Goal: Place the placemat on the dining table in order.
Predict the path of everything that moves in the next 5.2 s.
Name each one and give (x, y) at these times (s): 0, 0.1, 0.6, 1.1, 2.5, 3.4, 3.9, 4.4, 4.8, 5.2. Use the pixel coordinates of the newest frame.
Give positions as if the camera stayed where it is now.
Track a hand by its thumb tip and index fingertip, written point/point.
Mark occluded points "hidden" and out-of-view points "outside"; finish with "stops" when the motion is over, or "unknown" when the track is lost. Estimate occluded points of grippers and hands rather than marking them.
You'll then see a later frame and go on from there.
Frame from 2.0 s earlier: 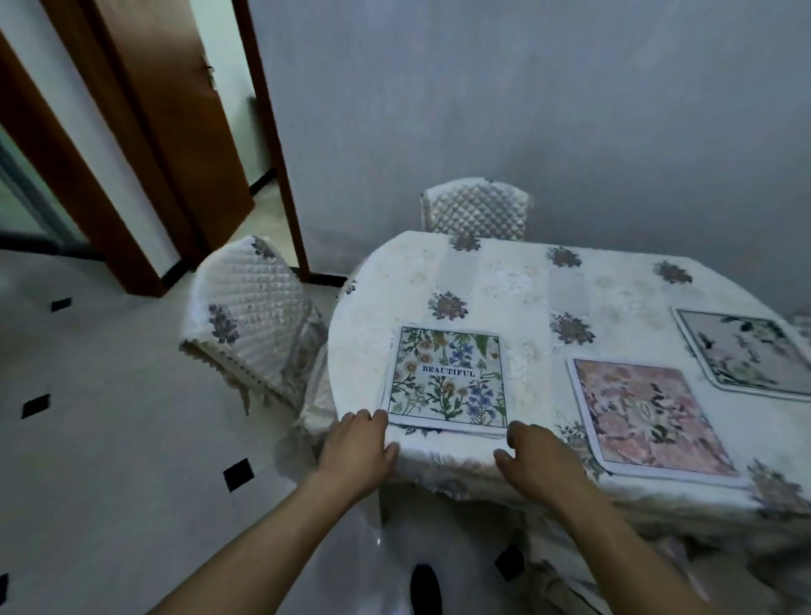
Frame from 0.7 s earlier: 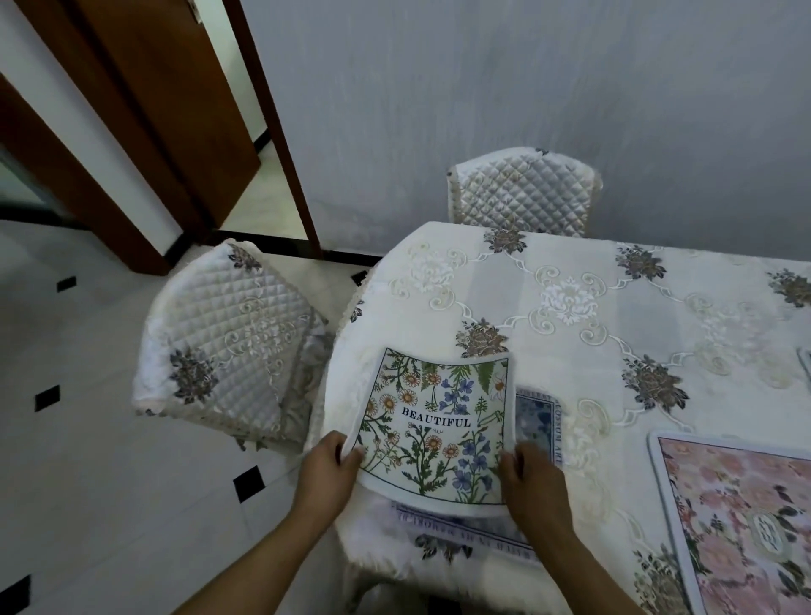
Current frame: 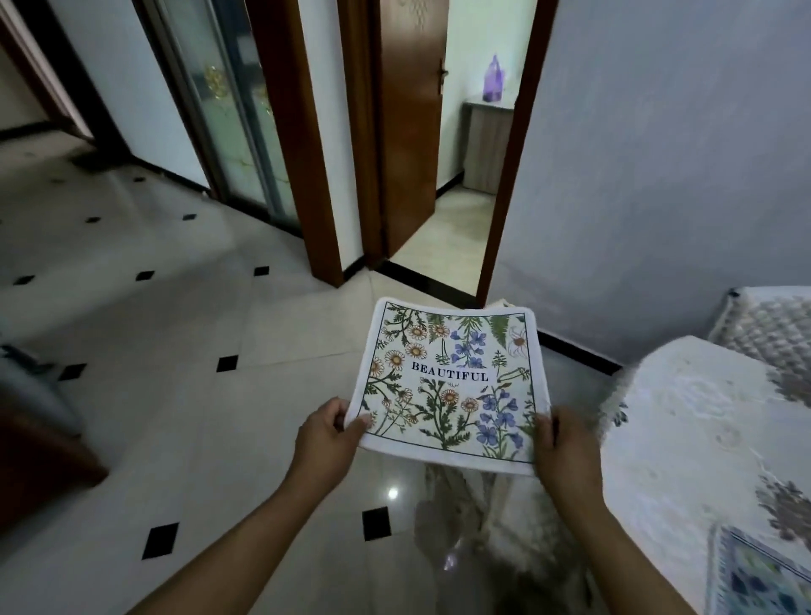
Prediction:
white wildflower BEAUTIFUL placemat: (450, 382) (423, 351) (395, 237) (433, 185) (738, 233) outside outside outside stops
left hand: (369, 416)/(362, 425) (350, 385)/(342, 393) (341, 267)/(335, 273) (390, 201)/(385, 204) (725, 215)/(723, 215) outside outside outside outside outside
right hand: (542, 415)/(543, 433) (513, 385)/(517, 402) (457, 271)/(459, 283) (476, 224)/(474, 234) (687, 267)/(674, 266) (790, 364)/(781, 355) (782, 388)/(774, 383) outside outside outside

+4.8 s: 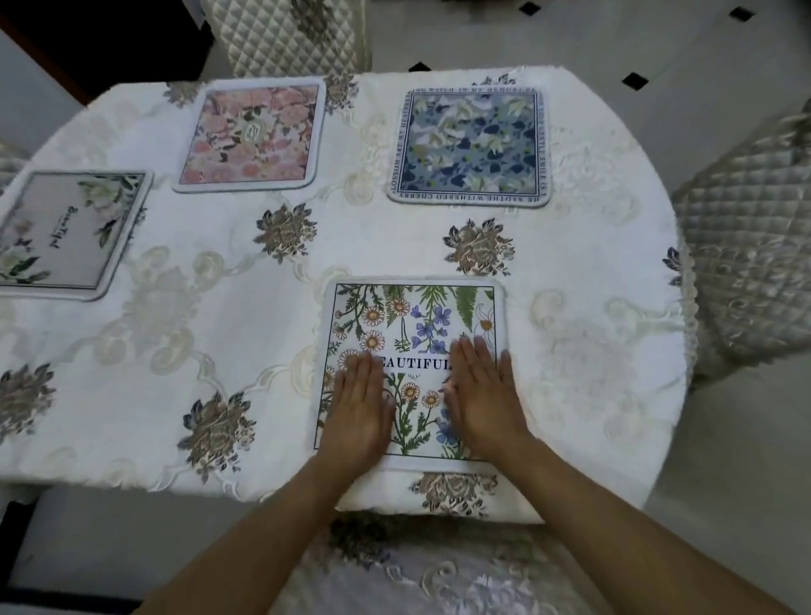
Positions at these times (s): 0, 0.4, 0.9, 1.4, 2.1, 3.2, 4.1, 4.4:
left hand: (390, 396)/(373, 359) (401, 303)/(390, 274) (362, 387)/(340, 354) (381, 473)/(366, 450) outside outside outside outside
right hand: (449, 383)/(459, 344) (430, 302)/(437, 267) (474, 406)/(493, 362) (547, 446)/(560, 437) outside outside outside outside

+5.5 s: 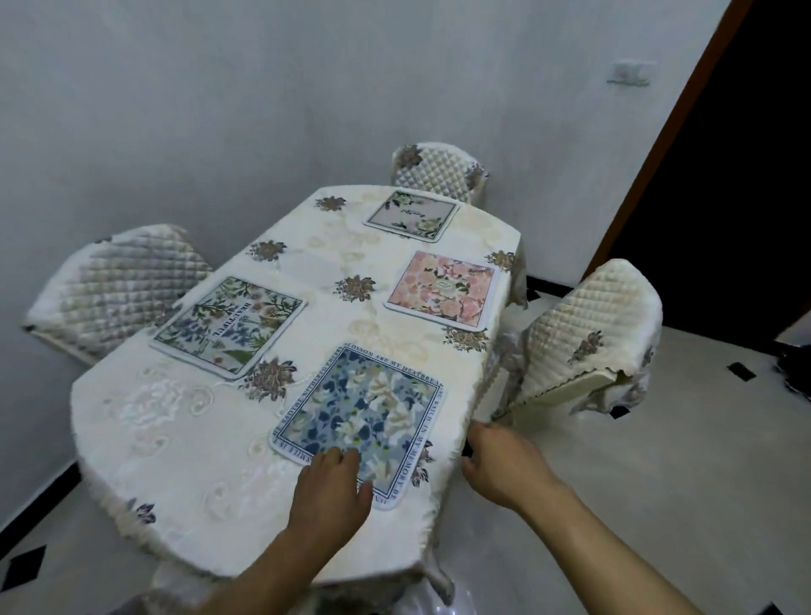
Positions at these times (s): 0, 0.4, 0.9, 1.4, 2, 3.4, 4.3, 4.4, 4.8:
blue floral placemat: (361, 418) (365, 420) (367, 422) (347, 432) (294, 490) (211, 477) (244, 470) stops
left hand: (372, 480)/(357, 463) (368, 469)/(340, 476) (364, 477)/(364, 481) (287, 487)/(285, 497) (146, 584)/outside (90, 485)/(83, 496) (158, 489)/(159, 463) (174, 495)/(184, 463) (171, 504)/(186, 469)
right hand: (467, 454)/(478, 449) (430, 394)/(433, 383) (427, 379)/(435, 380) (422, 407)/(432, 418) (406, 524)/(415, 536) (258, 540)/(255, 567) (259, 528)/(290, 518) (213, 504)/(248, 479) (228, 532)/(264, 503)

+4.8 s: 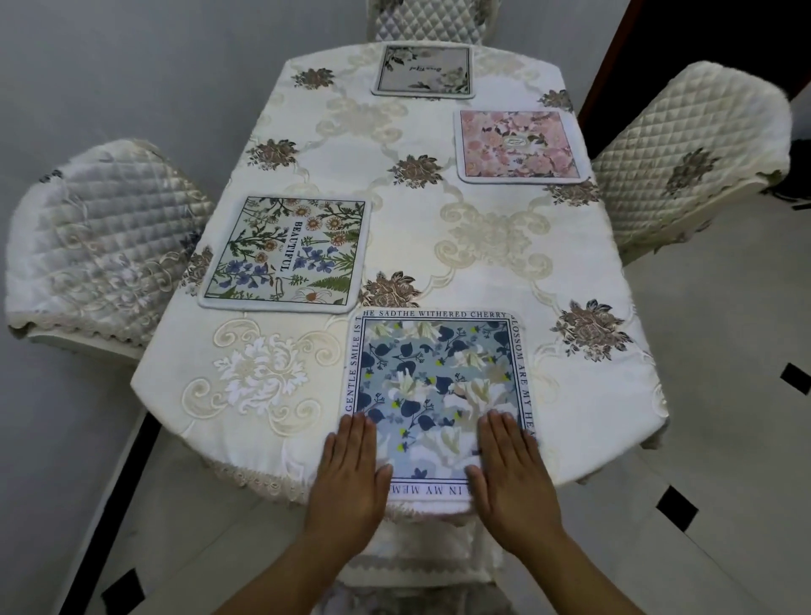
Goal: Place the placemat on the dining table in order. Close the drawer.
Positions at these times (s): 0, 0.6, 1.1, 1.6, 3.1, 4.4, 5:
left hand: (386, 464)/(368, 423) (414, 320)/(405, 290) (377, 404)/(361, 368) (402, 462)/(392, 432) unknown
right hand: (473, 465)/(484, 423) (434, 329)/(440, 297) (491, 413)/(504, 375) (527, 467)/(531, 453) unknown

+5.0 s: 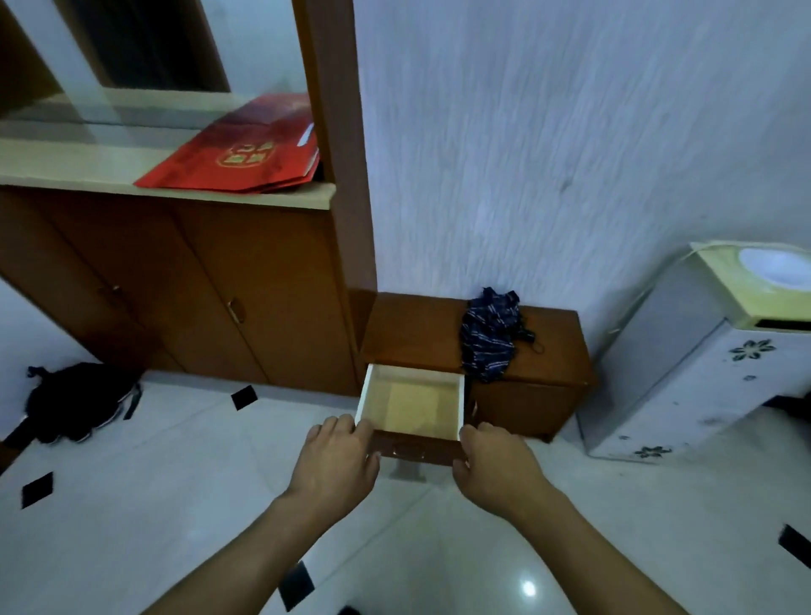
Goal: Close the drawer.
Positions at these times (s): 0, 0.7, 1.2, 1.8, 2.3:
wooden drawer: (412, 411) (412, 411) (412, 411) (415, 405) (419, 387)
left hand: (379, 445)/(370, 430) (393, 393)/(387, 391) (391, 437)/(384, 439) (387, 422)/(385, 424) (392, 379)/(394, 385)
right hand: (455, 455)/(463, 449) (435, 397)/(440, 394) (419, 443)/(419, 445) (426, 431)/(425, 439) (431, 391)/(430, 390)

